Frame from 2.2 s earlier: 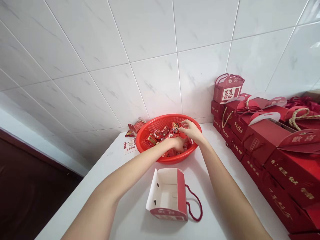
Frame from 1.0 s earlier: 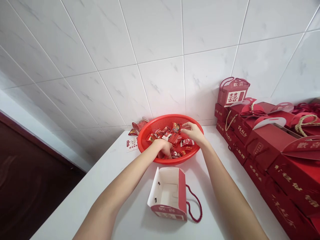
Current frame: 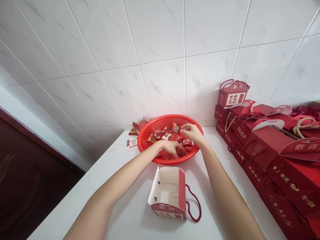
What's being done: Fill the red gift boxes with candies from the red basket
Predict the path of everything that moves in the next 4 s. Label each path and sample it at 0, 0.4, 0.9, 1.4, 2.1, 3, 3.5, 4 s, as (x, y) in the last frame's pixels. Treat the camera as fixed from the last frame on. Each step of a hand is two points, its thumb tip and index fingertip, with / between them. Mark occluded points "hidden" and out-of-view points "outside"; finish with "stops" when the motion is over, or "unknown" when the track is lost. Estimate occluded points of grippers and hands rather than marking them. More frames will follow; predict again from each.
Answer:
handful of red wrapped candies: hidden hidden hidden (179, 132) (180, 129) (182, 131) (180, 133) (178, 141)
left hand: (176, 160)/(184, 159) (180, 155)/(184, 153) (184, 149)/(182, 145) (182, 125)/(176, 129) (176, 132)/(174, 133) (163, 160)/(171, 151) (166, 162)/(170, 162) (165, 163)/(164, 161)
right hand: (181, 131)/(180, 130) (181, 131)/(181, 129) (180, 129)/(181, 129) (177, 132)/(179, 128) (178, 129)/(184, 132) (180, 132)/(185, 131) (178, 134)/(180, 131) (177, 145)/(177, 141)

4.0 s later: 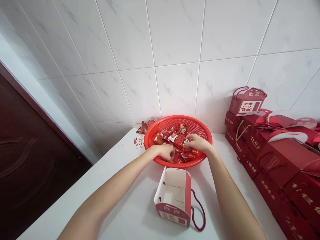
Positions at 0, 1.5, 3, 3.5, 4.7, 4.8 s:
red plastic basket: (178, 142) (178, 142) (176, 141) (183, 133) (188, 128) (188, 128)
handful of red wrapped candies: (186, 143) (189, 135) (188, 141) (193, 137) (210, 125) (211, 124)
left hand: (170, 164)/(170, 162) (172, 150)/(178, 148) unknown
right hand: (184, 147)/(185, 143) (185, 137)/(187, 135) (187, 145)/(189, 145) (191, 139)/(194, 140) (206, 122)/(209, 126) (208, 121)/(209, 124)

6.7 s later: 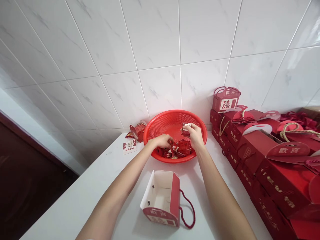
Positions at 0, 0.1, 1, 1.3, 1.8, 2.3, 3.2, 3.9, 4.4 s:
left hand: (170, 147)/(174, 145) (170, 150)/(176, 147) (171, 135)/(172, 131) (164, 136)/(170, 134) (162, 154)/(161, 148) (169, 133)/(170, 134) (187, 155)/(192, 154) (173, 148)/(173, 150) (178, 150)/(178, 152)
right hand: (183, 126)/(185, 127) (183, 126)/(185, 126) (180, 131)/(182, 131) (179, 131)/(181, 131) (179, 132)/(181, 132) (179, 131)/(180, 131) (190, 126)/(191, 127) (188, 127)/(190, 129) (186, 129)/(188, 131)

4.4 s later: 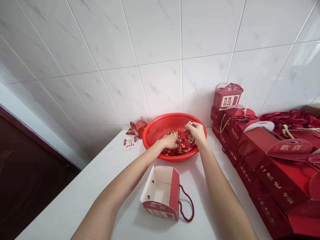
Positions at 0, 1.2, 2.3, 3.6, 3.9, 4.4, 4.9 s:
handful of red wrapped candies: (189, 131) (185, 132) (185, 127) (187, 128) (187, 129) (186, 132) (163, 156)
left hand: (178, 147)/(178, 148) (182, 142)/(185, 136) (178, 124)/(179, 129) (174, 151)/(175, 150) (176, 142)/(179, 140) (165, 138)/(172, 136) (150, 184)/(160, 178)
right hand: (186, 126)/(188, 127) (182, 129)/(186, 129) (182, 124)/(187, 125) (184, 124)/(189, 126) (184, 125)/(189, 126) (183, 126)/(189, 128) (154, 163)/(159, 159)

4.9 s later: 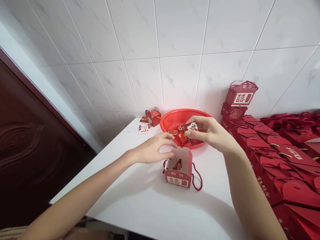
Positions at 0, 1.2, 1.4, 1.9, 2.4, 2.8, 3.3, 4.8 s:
red gift box with cord handles: (179, 169) (179, 169) (168, 170) (169, 171) (169, 172) (170, 173) (169, 171) (170, 168)
handful of red wrapped candies: (188, 131) (167, 169) (167, 169) (167, 169) hidden hidden hidden hidden
left hand: (173, 154)/(179, 151) (161, 159)/(171, 150) (157, 154)/(166, 149) (167, 165)/(168, 149) (166, 176)/(166, 168) (167, 168)/(171, 156) (167, 168)/(167, 160) (169, 171)/(180, 148)
right hand: (185, 133)/(186, 132) (183, 152)/(182, 150) (183, 155)/(181, 151) (180, 164)/(174, 159) (176, 164)/(172, 148) (174, 172)/(172, 170) (177, 176)/(185, 179) (169, 152)/(168, 151)

